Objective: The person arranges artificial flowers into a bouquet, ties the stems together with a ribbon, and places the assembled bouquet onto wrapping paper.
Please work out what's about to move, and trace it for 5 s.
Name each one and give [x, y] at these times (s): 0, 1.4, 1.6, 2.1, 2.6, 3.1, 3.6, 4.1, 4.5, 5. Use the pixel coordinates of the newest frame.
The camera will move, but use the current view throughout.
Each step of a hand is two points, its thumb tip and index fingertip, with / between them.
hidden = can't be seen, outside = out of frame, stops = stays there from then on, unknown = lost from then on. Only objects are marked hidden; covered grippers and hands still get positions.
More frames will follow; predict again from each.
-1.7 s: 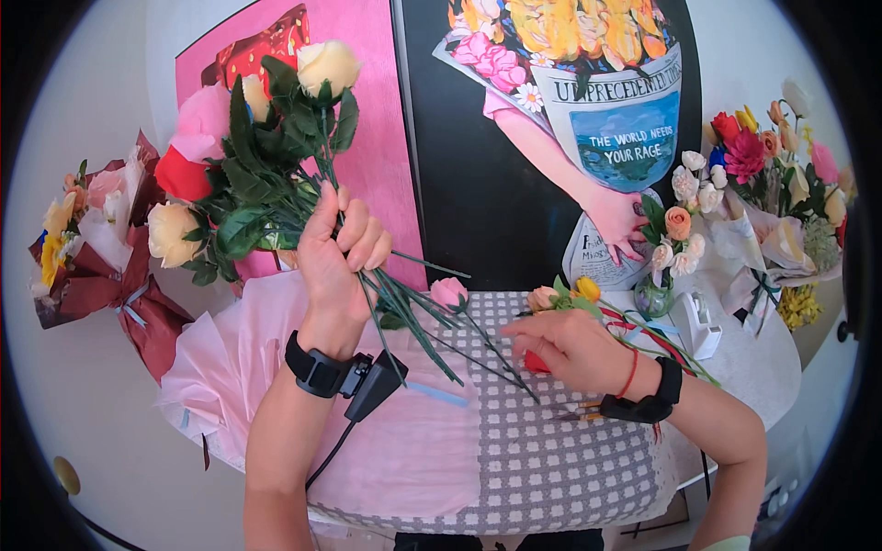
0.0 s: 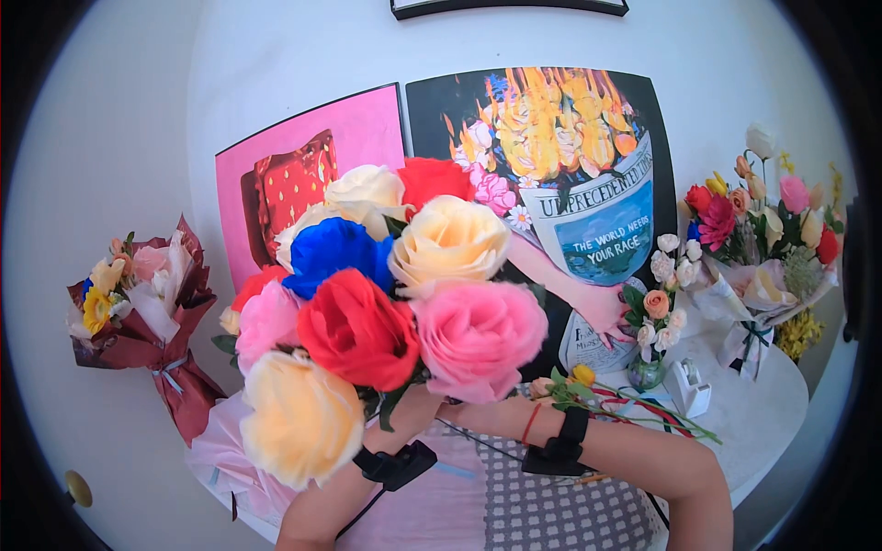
bouquet of mixed artificial roses: [386, 310] [472, 399] [433, 376] [321, 290] [339, 313] [307, 322] [277, 328] [308, 319] [380, 345] [375, 334]
blue artificial rose: hidden hidden hidden [403, 377] [403, 377] [409, 396] [420, 381] [460, 194] [432, 158] [400, 177]
cream artificial rose: hidden [522, 292] [491, 280] [306, 173] [330, 195] [258, 219] [216, 228] [278, 217] [395, 264] [397, 240]
right hand: [427, 409]/[429, 386] [555, 316]/[557, 288] [567, 301]/[578, 265] [489, 430]/[494, 426] [487, 425]/[490, 421] [525, 431]/[531, 428] [534, 415]/[538, 410] [519, 368]/[521, 368] [484, 348]/[486, 345] [469, 365]/[467, 360]

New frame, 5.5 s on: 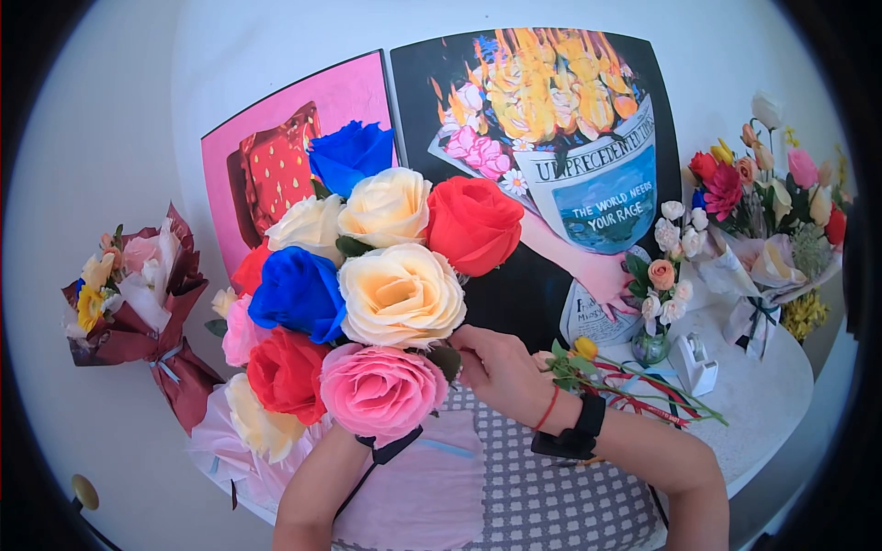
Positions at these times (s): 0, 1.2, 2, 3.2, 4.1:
bouquet of mixed artificial roses: [358, 303] [347, 302] [412, 307] [414, 310] [352, 279]
blue artificial rose: [350, 157] [336, 137] [501, 178] [480, 171] [389, 137]
pink artificial rose: hidden hidden [431, 198] [399, 202] [319, 178]
cream artificial rose: [386, 207] [368, 188] [487, 248] [457, 245] [370, 195]
left hand: [418, 347]/[421, 335] [399, 323]/[391, 315] [423, 326]/[417, 319] [421, 352]/[416, 346] [435, 348]/[446, 320]
right hand: [462, 356]/[458, 349] [512, 394]/[499, 381] [479, 328]/[473, 307] [465, 346]/[466, 324] [462, 339]/[459, 329]

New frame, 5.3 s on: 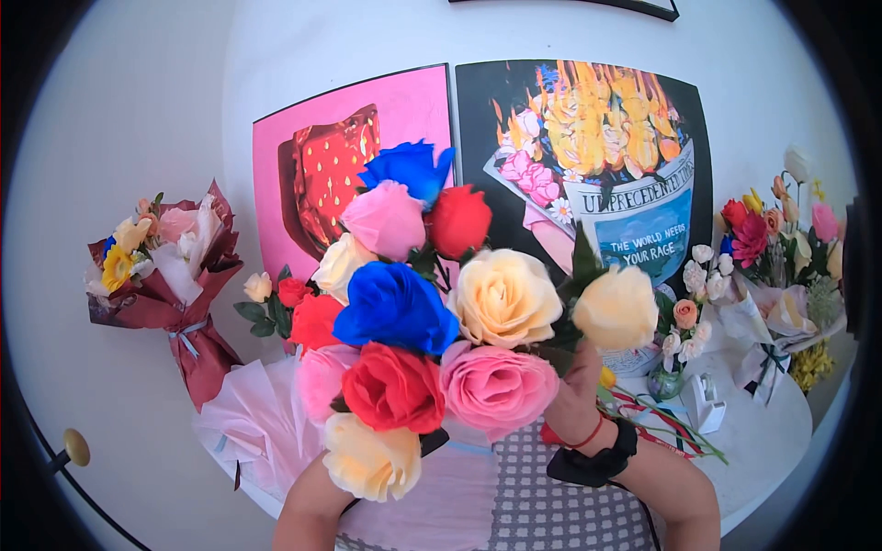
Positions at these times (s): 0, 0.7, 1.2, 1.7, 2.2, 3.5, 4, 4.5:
bouquet of mixed artificial roses: [413, 324] [414, 315] [425, 321] [436, 335] [457, 335] [408, 277] [471, 305] [443, 266]
blue artificial rose: [408, 171] [424, 173] [443, 181] [435, 189] [474, 191] [441, 150] [502, 156] [434, 151]
pink artificial rose: [384, 219] [383, 223] [392, 238] [388, 248] [423, 242] [391, 174] [464, 199] [408, 173]
cream artificial rose: [616, 307] [642, 206] [604, 219] [560, 284] [578, 304] [640, 337] [654, 344] [665, 382]
left hand: [374, 450]/[382, 439] [463, 350]/[465, 342] [412, 378]/[427, 380] [429, 349]/[452, 366] [440, 309]/[465, 333] [477, 321]/[471, 346] [451, 299]/[463, 316] [439, 314]/[457, 314]
right hand: [526, 359]/[529, 331] [600, 289]/[598, 274] [563, 305]/[561, 275] [524, 355]/[521, 314] [512, 373]/[502, 339] [561, 357]/[545, 355] [569, 359]/[540, 379] [582, 378]/[547, 370]

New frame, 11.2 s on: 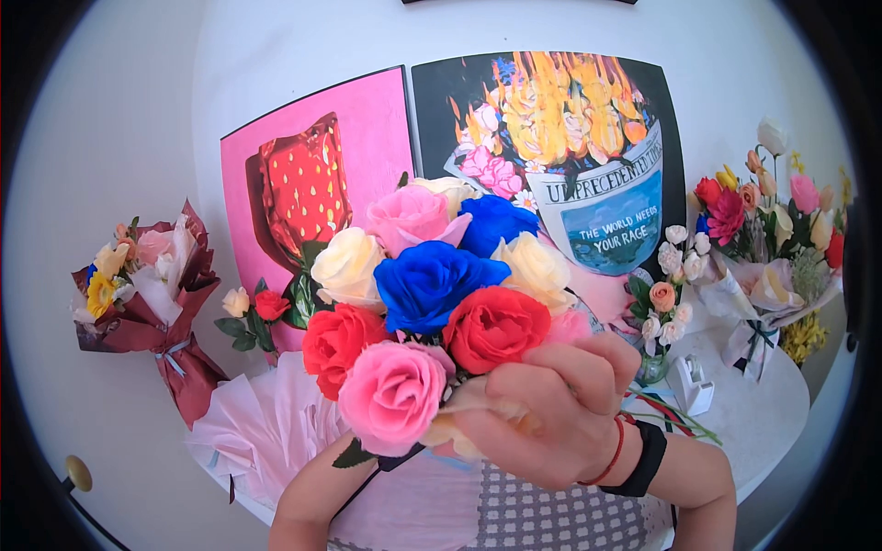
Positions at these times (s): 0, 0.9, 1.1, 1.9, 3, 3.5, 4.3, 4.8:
bouquet of mixed artificial roses: [441, 317] [377, 289] [377, 288] [363, 295] [458, 388] [453, 385] [456, 377] [426, 351]
blue artificial rose: hidden [441, 168] [446, 172] [432, 173] [555, 331] [557, 329] [577, 349] [513, 273]
pink artificial rose: hidden [339, 163] [335, 166] [320, 178] [459, 352] [460, 333] [480, 355] [401, 277]
cream artificial rose: hidden [386, 161] [381, 161] [365, 163] [497, 280] [506, 270] [543, 273] [458, 225]
red artificial rose: hidden [540, 418] [540, 418] [543, 406] [604, 270] [585, 223] [451, 281] [377, 216]
red ribbon: hidden [625, 431] [625, 431] [605, 415] [615, 388] [612, 421] stops
right hand: [481, 420]/[480, 419] [617, 414]/[621, 406] [620, 411]/[624, 404] [607, 433]/[611, 426] [628, 339]/[623, 336] [600, 298]/[582, 293] [557, 311]/[538, 306] [559, 268]/[544, 263]

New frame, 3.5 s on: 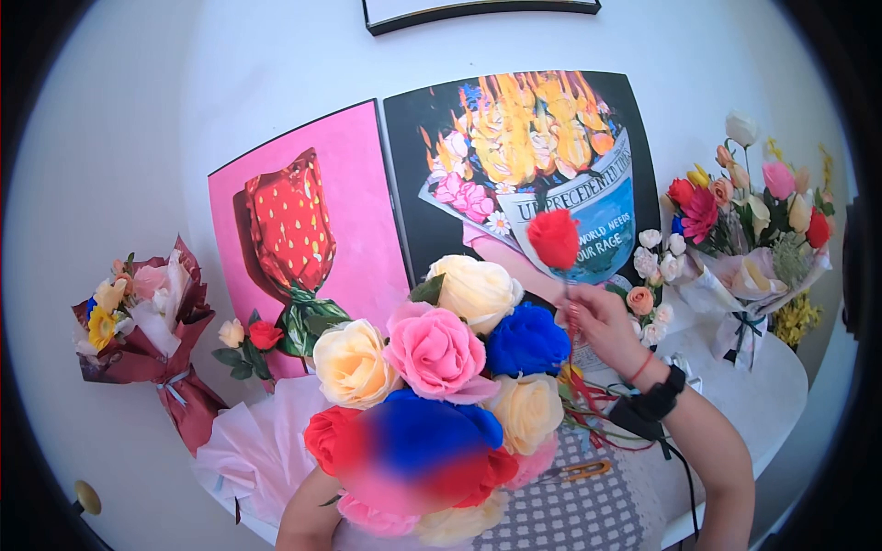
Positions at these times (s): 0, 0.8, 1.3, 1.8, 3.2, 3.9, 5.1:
bouquet of mixed artificial roses: [434, 399] [437, 392] [408, 370] [361, 344] [520, 242] [444, 411] [451, 407]
blue artificial rose: [528, 342] [551, 359] [485, 292] [415, 243] [555, 123] [407, 348] [409, 334]
pink artificial rose: [437, 351] [458, 371] [380, 304] [318, 260] [495, 112] [378, 392] hidden
cream artificial rose: [475, 291] [513, 290] [429, 252] [363, 223] hidden [382, 315] hidden
red artificial rose: [554, 238] [427, 304] [357, 247] hidden [414, 141] hidden hidden
left hand: [361, 297]/[358, 315] [395, 312]/[388, 329] [411, 333]/[403, 348] [420, 354]/[412, 370] [508, 362]/[498, 320] [335, 379]/[366, 305] [415, 414]/[418, 379]
right hand: [571, 309]/[554, 305] [523, 325]/[505, 322] [524, 285]/[510, 282] [589, 385]/[581, 380] [490, 309]/[483, 286] [524, 385]/[500, 360] [518, 397]/[499, 376]

